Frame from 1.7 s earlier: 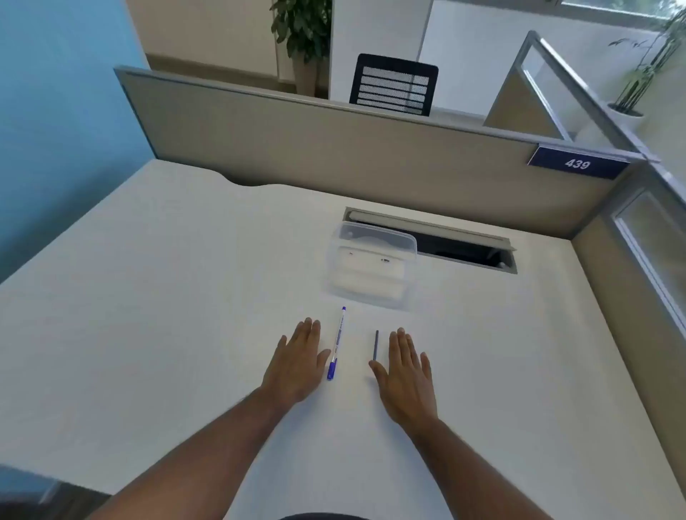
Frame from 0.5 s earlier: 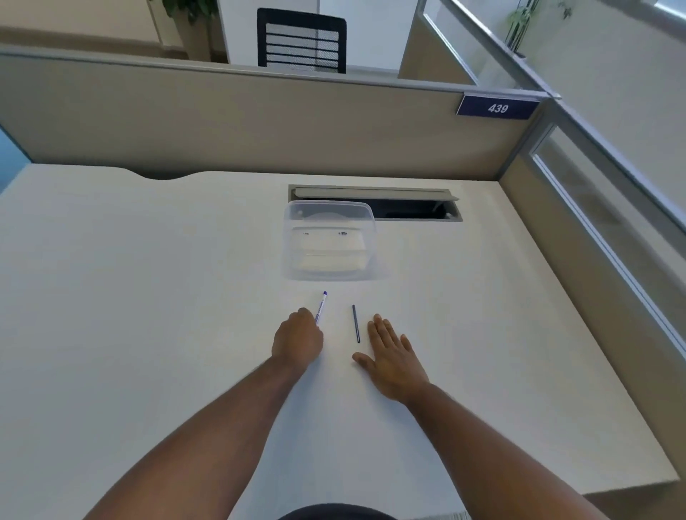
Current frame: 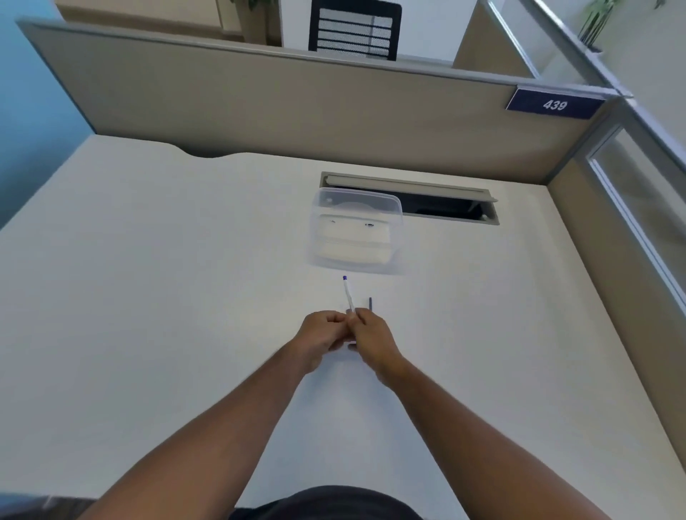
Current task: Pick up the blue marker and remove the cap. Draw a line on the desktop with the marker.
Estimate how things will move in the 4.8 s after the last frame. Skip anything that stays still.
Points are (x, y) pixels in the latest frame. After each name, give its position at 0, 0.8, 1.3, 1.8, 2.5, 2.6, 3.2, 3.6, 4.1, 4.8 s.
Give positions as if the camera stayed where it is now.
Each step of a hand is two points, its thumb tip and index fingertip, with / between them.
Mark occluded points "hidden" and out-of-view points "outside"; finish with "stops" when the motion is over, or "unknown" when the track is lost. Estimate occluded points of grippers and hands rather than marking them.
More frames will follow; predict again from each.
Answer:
white marker with blue cap: (352, 308) (355, 341) (354, 342) (348, 323) (348, 326) (351, 333) (365, 353) (367, 352) (360, 309) (360, 307)
small blue marker end plug: (345, 278) hidden hidden hidden (330, 303) (313, 288) (320, 317) (318, 314) stops
left hand: (357, 327)/(357, 330) (336, 299)/(345, 303) (333, 301)/(344, 303) (327, 297)/(339, 297) (322, 291)/(333, 292) (304, 278)/(315, 279) (321, 302)/(322, 306) (326, 303)/(318, 308) (309, 330)/(303, 304) (310, 330)/(304, 305)
right hand: (354, 315)/(343, 325) (347, 323)/(342, 343) (350, 322)/(336, 345) (350, 328)/(360, 342) (349, 329)/(351, 346) (351, 336)/(354, 353) (368, 346)/(358, 330) (375, 352)/(353, 339) (356, 318)/(354, 324) (358, 310)/(360, 325)

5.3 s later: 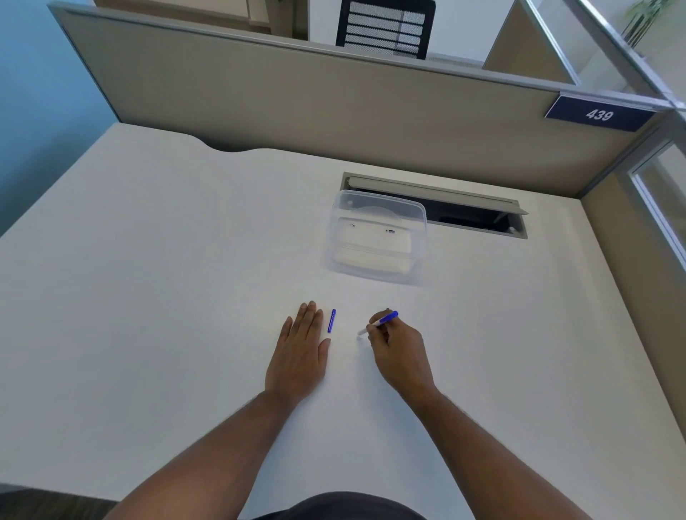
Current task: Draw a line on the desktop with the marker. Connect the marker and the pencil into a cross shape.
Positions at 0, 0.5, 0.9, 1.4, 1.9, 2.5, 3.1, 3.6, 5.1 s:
white marker with blue cap: (378, 323) (378, 317) (382, 317) (388, 323) (391, 330) (383, 324) (369, 328) (365, 332) (348, 319)
thin dark blue refill stick: (393, 325) (393, 325) (393, 325) (393, 325) (393, 325) (393, 325) (393, 325) (393, 325) (412, 293)
left hand: (321, 339)/(317, 313) (323, 339)/(317, 313) (322, 340)/(317, 313) (322, 339)/(318, 313) (322, 340)/(317, 313) (322, 340)/(317, 313) (325, 345)/(324, 312) (344, 337)/(347, 330) (329, 329)/(331, 319)
right hand: (377, 328)/(372, 335) (378, 318)/(374, 328) (383, 318)/(380, 330) (388, 326)/(379, 325) (390, 332)/(381, 331) (381, 327)/(373, 333) (382, 347)/(366, 334) (367, 341)/(359, 324) (404, 313)/(399, 301)

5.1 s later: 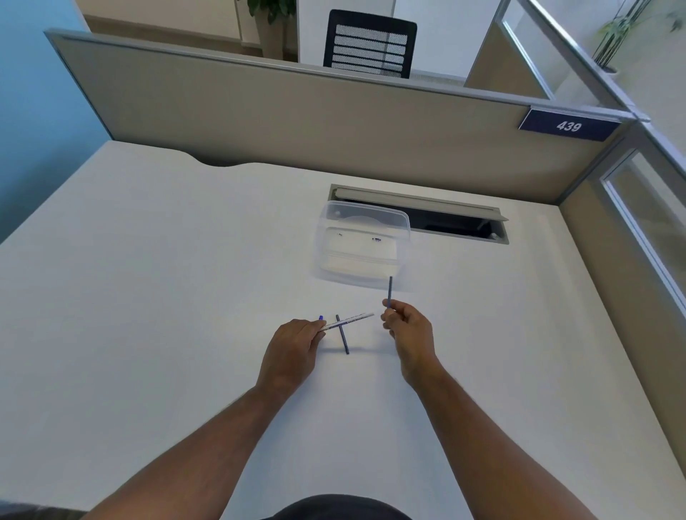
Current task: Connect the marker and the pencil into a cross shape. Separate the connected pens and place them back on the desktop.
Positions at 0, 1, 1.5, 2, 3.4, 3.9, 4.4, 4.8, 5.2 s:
white marker with blue cap: (336, 324) (332, 327) (326, 326) (312, 323) (301, 321) (318, 322) (319, 325) (328, 322) (345, 323)
small blue marker end plug: (320, 318) (320, 318) (320, 318) (320, 318) (341, 297) (354, 302) (351, 303) (360, 300) (376, 289)
thin dark blue refill stick: (390, 294) (387, 309) (361, 312) hidden hidden hidden hidden hidden hidden
left hand: (317, 334)/(319, 325) (313, 336)/(317, 330) (307, 335)/(310, 331) (292, 334)/(294, 329) (282, 333)/(286, 326) (297, 333)/(301, 328) (297, 337)/(303, 338) (305, 334)/(311, 338) (332, 333)/(332, 343)
right hand: (389, 316)/(384, 306) (370, 316)/(371, 306) (369, 324)/(365, 301) (352, 327)/(347, 309) (351, 294)/(349, 286) (368, 298)/(366, 292) (364, 301)/(361, 294) (363, 307)/(361, 295) (358, 302)/(378, 280)

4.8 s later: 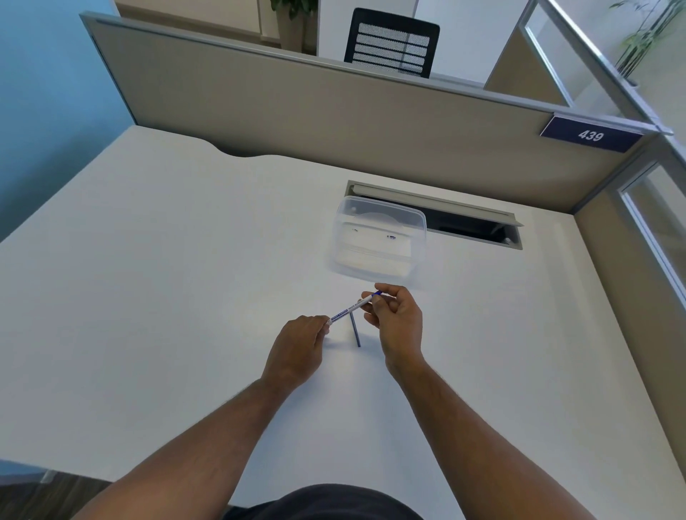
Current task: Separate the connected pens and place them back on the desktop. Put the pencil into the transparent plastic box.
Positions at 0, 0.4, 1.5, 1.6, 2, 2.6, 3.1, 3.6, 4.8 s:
white marker with blue cap: (344, 313) (370, 315) (380, 315) (381, 312) (391, 322) (401, 318) (397, 303) (384, 294) (384, 294)
small blue marker end plug: (378, 293) (394, 283) (394, 287) (395, 286) (401, 290) (391, 296) (390, 297) hidden hidden
thin dark blue refill stick: (355, 329) (355, 329) (355, 329) (355, 329) (355, 329) (355, 329) (355, 329) (355, 329) (354, 297)
left hand: (320, 324)/(325, 328) (347, 325)/(345, 335) (353, 329)/(351, 336) (351, 327)/(350, 335) (349, 334)/(348, 329) (332, 331)/(333, 304) (330, 329)/(330, 302) (334, 324)/(330, 291) (335, 329)/(326, 300)
right hand: (378, 301)/(377, 289) (373, 296)/(395, 276) (381, 296)/(393, 280) (376, 299)/(393, 282) (381, 312)/(381, 313) (389, 322)/(395, 327) (384, 321)/(395, 327) (379, 311)/(383, 307) (367, 304)/(363, 304)

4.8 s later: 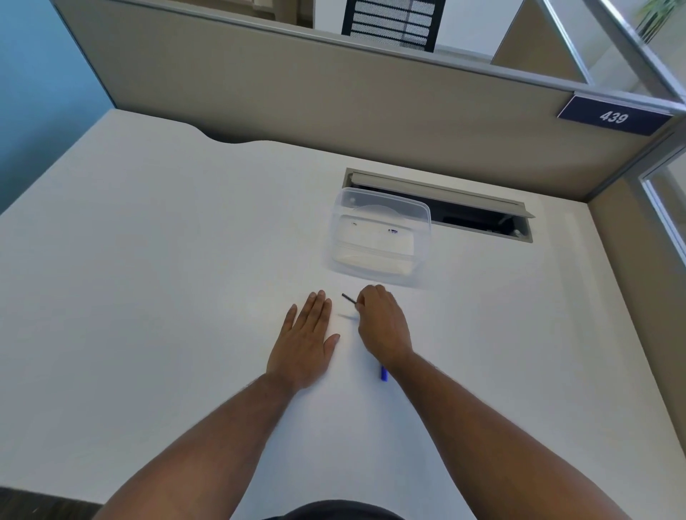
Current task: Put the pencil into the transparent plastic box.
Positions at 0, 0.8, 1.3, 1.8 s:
thin dark blue refill stick: (353, 300) (376, 240) (375, 244) (372, 255)
right hand: (367, 307)/(362, 307) (401, 241)/(387, 241) (400, 245)/(386, 246) (400, 250)/(388, 245)

